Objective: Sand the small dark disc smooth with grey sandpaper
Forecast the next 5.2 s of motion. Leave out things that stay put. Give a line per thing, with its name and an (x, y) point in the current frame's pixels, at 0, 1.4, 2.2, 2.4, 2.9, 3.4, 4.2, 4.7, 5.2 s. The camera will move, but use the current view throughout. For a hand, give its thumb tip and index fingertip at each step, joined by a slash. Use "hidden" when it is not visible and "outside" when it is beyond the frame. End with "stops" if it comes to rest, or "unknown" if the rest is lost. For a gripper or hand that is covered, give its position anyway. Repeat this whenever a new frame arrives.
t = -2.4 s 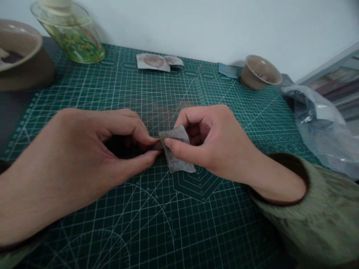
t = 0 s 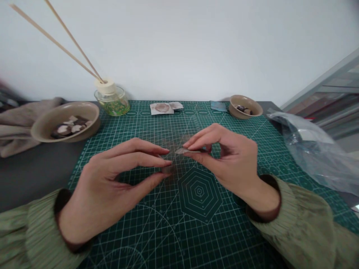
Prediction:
grey sandpaper piece: (186, 152) (185, 169) (185, 174) (184, 176) (183, 178) stops
left hand: (164, 168)/(169, 169) (165, 175)/(172, 176) (164, 176)/(172, 176) (163, 176)/(171, 175) (164, 176)/(167, 177) (164, 176)/(168, 177) (165, 176)/(167, 177) (163, 177)/(166, 178) (167, 175)/(168, 175)
right hand: (177, 151)/(189, 156) (162, 169)/(182, 168) (157, 166)/(179, 174) (157, 172)/(179, 174) (154, 175)/(182, 177) (154, 178)/(184, 178) stops

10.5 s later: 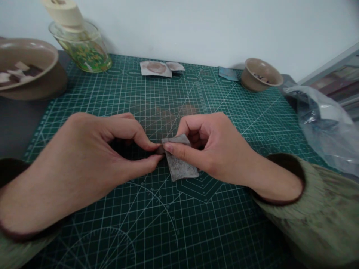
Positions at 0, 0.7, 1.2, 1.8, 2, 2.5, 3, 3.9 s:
grey sandpaper piece: (180, 158) (180, 156) (177, 151) (179, 155) (179, 157) (180, 156) (190, 138) (181, 154)
left hand: (156, 149)/(154, 156) (157, 146)/(151, 155) (155, 147)/(148, 155) (157, 148)/(148, 158) (156, 147)/(149, 156) (155, 147)/(146, 157) (154, 151)/(160, 152) (156, 150)/(164, 153)
right hand: (140, 154)/(182, 151) (141, 156)/(182, 151) (141, 154)/(183, 150) (138, 155)/(182, 150) (138, 156)/(182, 151) (139, 153)/(182, 150) (153, 134)/(195, 136) (142, 148)/(184, 151)

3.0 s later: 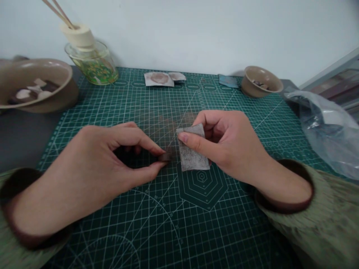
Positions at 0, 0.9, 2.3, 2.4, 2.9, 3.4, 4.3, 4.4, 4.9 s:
grey sandpaper piece: (193, 148) (184, 163) (190, 150) (187, 156) (180, 164) (180, 167) (194, 148) (194, 147) (187, 161)
right hand: (157, 144)/(197, 145) (147, 158)/(187, 159) (152, 143)/(196, 150) (150, 152)/(192, 155) (147, 164)/(183, 163) (147, 163)/(183, 164) (160, 140)/(199, 146) (160, 139)/(199, 145) (151, 159)/(190, 158)

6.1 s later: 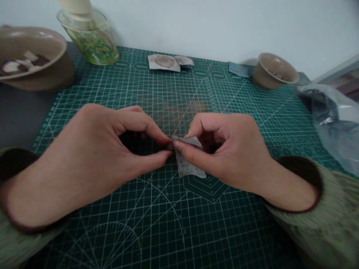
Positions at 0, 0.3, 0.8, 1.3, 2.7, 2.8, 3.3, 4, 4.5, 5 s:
grey sandpaper piece: (190, 156) (188, 155) (187, 152) (190, 155) (189, 151) (188, 152) (187, 156) (198, 140) (194, 147) (194, 150)
left hand: (167, 146)/(168, 150) (168, 143)/(170, 147) (168, 146)/(165, 149) (163, 147)/(169, 149) (161, 146)/(165, 148) (160, 147)/(166, 148) (158, 147)/(154, 156) (162, 146)/(172, 143) (163, 146)/(174, 148) (162, 146)/(170, 150)
right hand: (152, 154)/(195, 154) (154, 150)/(195, 153) (153, 150)/(195, 151) (152, 150)/(197, 151) (151, 145)/(191, 148) (150, 146)/(191, 149) (150, 148)/(190, 152) (157, 130)/(202, 140) (156, 142)/(199, 145) (153, 146)/(196, 148)

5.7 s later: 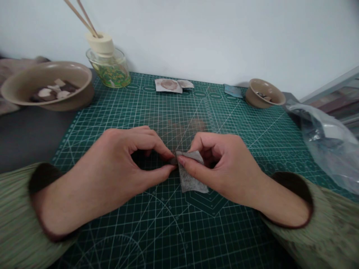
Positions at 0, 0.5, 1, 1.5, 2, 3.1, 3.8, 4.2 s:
right hand: (159, 164)/(195, 166) (159, 164)/(195, 166) (164, 162)/(195, 165) (169, 159)/(195, 165) (163, 166)/(196, 166) (163, 163)/(197, 165) stops

